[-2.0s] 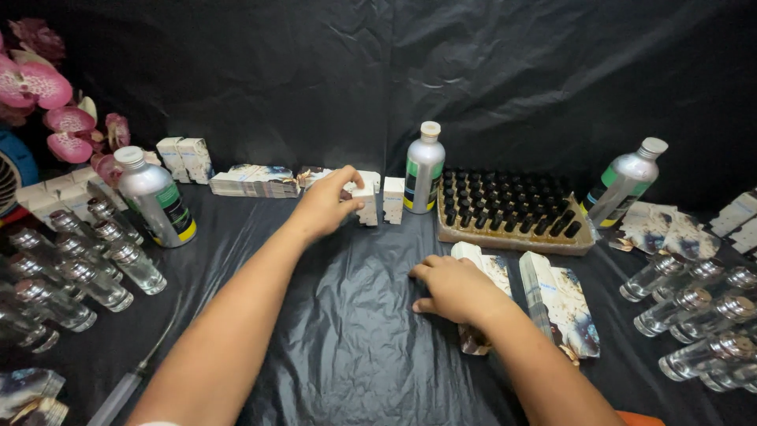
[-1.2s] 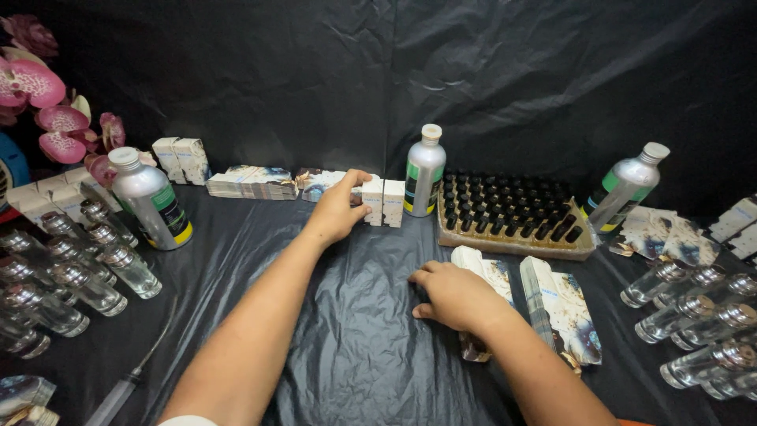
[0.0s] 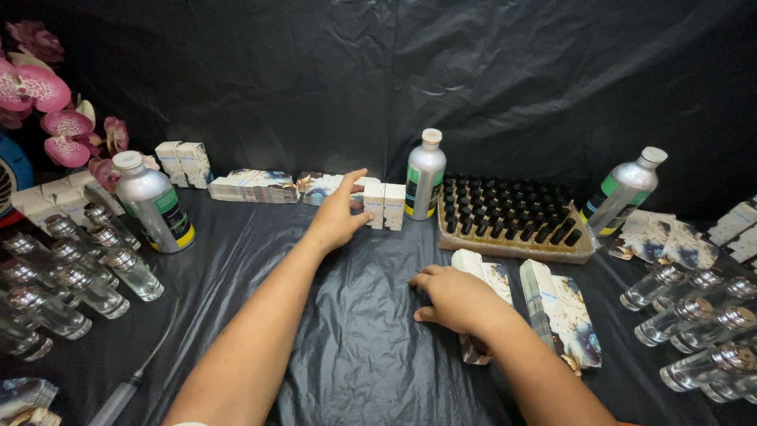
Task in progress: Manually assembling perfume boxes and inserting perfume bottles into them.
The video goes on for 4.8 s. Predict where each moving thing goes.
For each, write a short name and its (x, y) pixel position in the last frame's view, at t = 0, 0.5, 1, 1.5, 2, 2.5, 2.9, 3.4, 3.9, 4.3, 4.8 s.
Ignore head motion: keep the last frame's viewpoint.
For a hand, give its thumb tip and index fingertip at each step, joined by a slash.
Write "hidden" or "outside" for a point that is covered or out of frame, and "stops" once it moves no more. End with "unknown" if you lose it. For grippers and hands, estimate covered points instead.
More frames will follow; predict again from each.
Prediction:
small white marbled perfume box: (493, 284) (493, 284) (493, 284) (471, 273) (393, 270) (396, 285) (391, 268) stops
left hand: (370, 217)/(365, 173) (351, 248)/(345, 204) (351, 294)/(349, 253) (363, 293)/(364, 265) (371, 283)/(369, 252) (400, 319)/(396, 277) (388, 297)/(388, 290) stops
right hand: (417, 316)/(416, 283) (472, 278)/(480, 257) (478, 292)/(485, 252) (476, 254)/(477, 212) (417, 249)/(419, 246) (396, 252)/(403, 244) (391, 255)/(429, 215) (376, 282)/(372, 271) (376, 291)/(371, 282) (382, 271)/(377, 256) (373, 286)/(369, 268)

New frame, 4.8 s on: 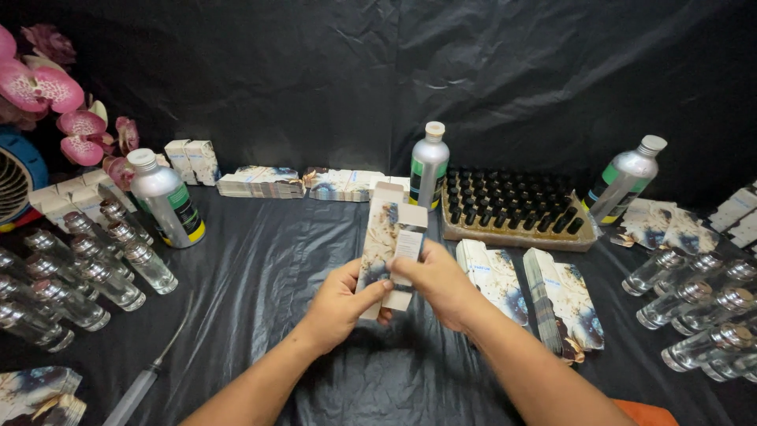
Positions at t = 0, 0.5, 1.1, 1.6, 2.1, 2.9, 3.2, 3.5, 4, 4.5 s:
small white marbled perfume box: (393, 248) (398, 252) (402, 255) (362, 244) (368, 254) (370, 261) (369, 257) (369, 261) (374, 246) (381, 268)
left hand: (395, 281)/(393, 280) (395, 286)/(399, 281) (396, 290)/(397, 287) (338, 241)/(332, 240) (381, 272)/(373, 263) (359, 247)/(348, 257) (387, 278)/(379, 272) (358, 251)/(348, 253) (342, 241)/(338, 231) (366, 266)/(360, 254)
right hand: (379, 271)/(375, 254) (399, 255)/(394, 253) (413, 242)/(412, 229) (385, 267)/(386, 244) (371, 287)/(375, 285) (374, 295)/(372, 286) (377, 288)/(376, 282) (374, 295)/(370, 285) (379, 281)/(374, 269) (393, 286)/(376, 283)

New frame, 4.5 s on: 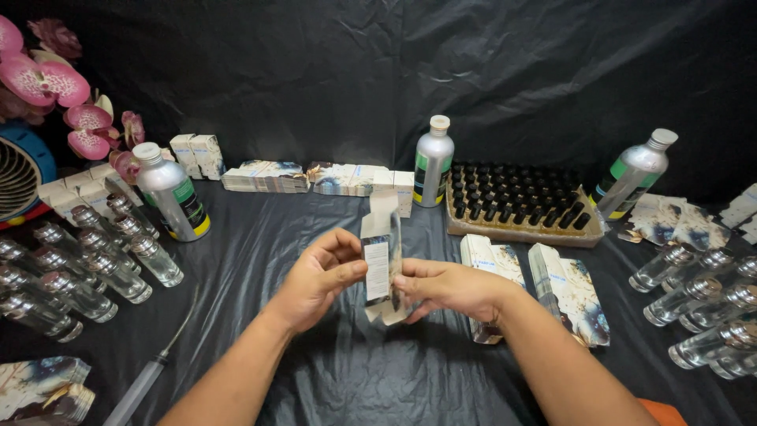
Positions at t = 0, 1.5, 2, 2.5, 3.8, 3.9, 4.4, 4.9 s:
small white marbled perfume box: (383, 263) (411, 304) (409, 304) (407, 304) (409, 306) (406, 306) stops
left hand: (369, 261)/(363, 249) (406, 300)/(409, 264) (403, 298)/(406, 261) (402, 298)/(407, 261) (406, 301)/(411, 264) (403, 302)/(407, 265) stops
right hand: (395, 281)/(378, 279) (407, 230)/(405, 228) (407, 241)/(406, 232) (404, 241)/(403, 232) (402, 245)/(403, 236) (401, 246)/(401, 237) (400, 247)/(401, 239) (409, 244)/(403, 232)

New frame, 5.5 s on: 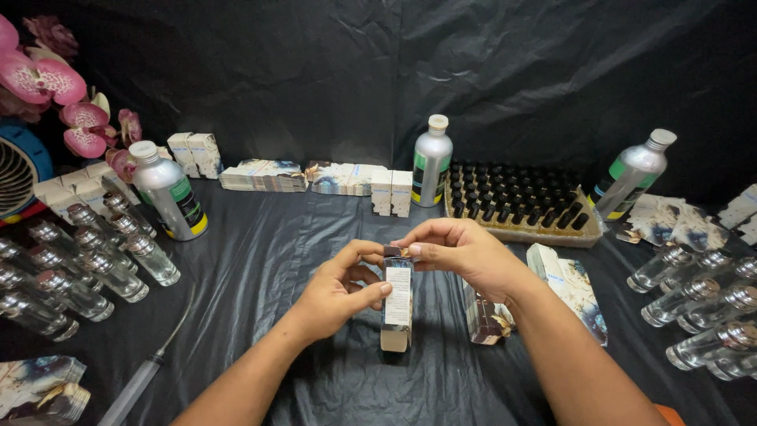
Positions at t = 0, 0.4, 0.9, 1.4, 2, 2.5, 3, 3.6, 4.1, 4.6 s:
small white marbled perfume box: (397, 297) (398, 296) (391, 294) (383, 258) (399, 271) (406, 289) (407, 293) (410, 294) (405, 289) (408, 295)
left hand: (389, 287)/(390, 254) (388, 283)/(389, 251) (380, 277)/(379, 239) (367, 259)/(353, 236) (402, 310)/(383, 229) (404, 314)/(407, 256) stops
right hand: (407, 250)/(398, 245) (407, 251)/(398, 245) (401, 258)/(390, 239) (399, 288)/(398, 229) (396, 260)/(396, 239) (415, 227)/(399, 232) (420, 235)/(405, 231) (403, 239)/(406, 239) (415, 235)/(402, 226) (405, 235)/(403, 229)

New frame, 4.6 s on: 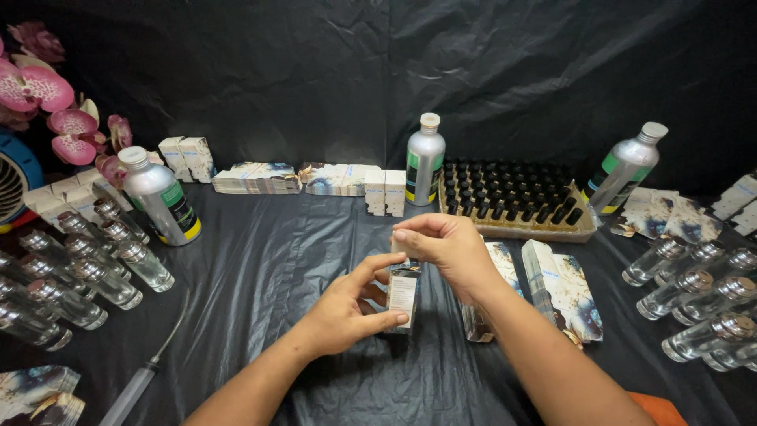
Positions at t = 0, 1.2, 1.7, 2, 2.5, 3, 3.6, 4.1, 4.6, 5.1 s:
small white marbled perfume box: (402, 295) (395, 285) (390, 289) (390, 279) (387, 272) (383, 269) (390, 272) (391, 269) (390, 273) (382, 276)
small glass perfume bottle with black cap: hidden hidden hidden hidden hidden hidden hidden (568, 134) (397, 232) (382, 247)
left hand: (403, 318)/(405, 258) (397, 309)/(396, 253) (398, 320)/(392, 252) (392, 312)/(377, 239) (392, 302)/(367, 230) (388, 295)/(366, 230) (393, 296)/(372, 232) (390, 293)/(379, 244) (392, 301)/(382, 251) (390, 293)/(383, 251)
right hand: (398, 235)/(396, 229) (411, 231)/(394, 216) (388, 282)/(378, 221) (401, 251)/(391, 208) (439, 217)/(440, 176) (570, 168)/(576, 152) (570, 176)/(566, 167) (575, 118)/(574, 105) (413, 212)/(410, 194) (383, 240)/(378, 225)

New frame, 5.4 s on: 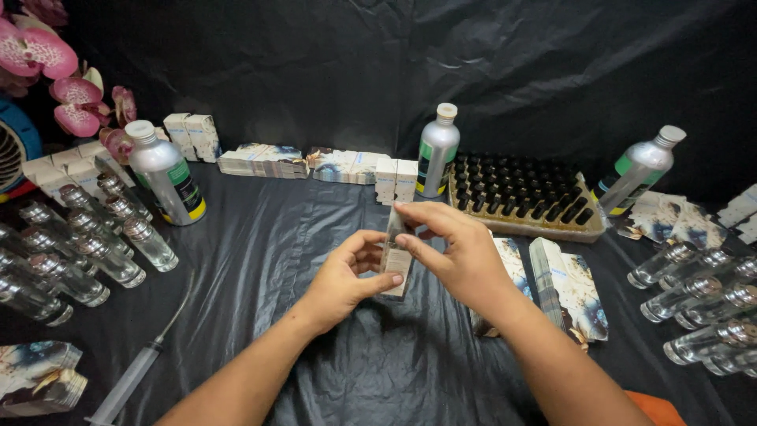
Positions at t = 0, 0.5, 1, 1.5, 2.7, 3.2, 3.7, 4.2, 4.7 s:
small white marbled perfume box: (396, 262) (399, 260) (404, 270) (403, 269) (372, 228) (372, 228) (354, 191) (363, 183) (366, 180)
left hand: (400, 279)/(392, 239) (400, 279)/(383, 213) (406, 287)/(401, 237) (403, 285)/(383, 229) (364, 244)/(351, 199) (356, 242)/(347, 208) (347, 201)/(340, 174) (360, 185)/(359, 165) (360, 190)/(367, 161)
right hand: (399, 236)/(395, 208) (403, 251)/(403, 216) (414, 234)/(407, 203) (411, 241)/(399, 231) (397, 265)/(414, 206) (410, 236)/(403, 237) (417, 256)/(414, 235) (424, 284)/(419, 266) (425, 285)/(419, 267)

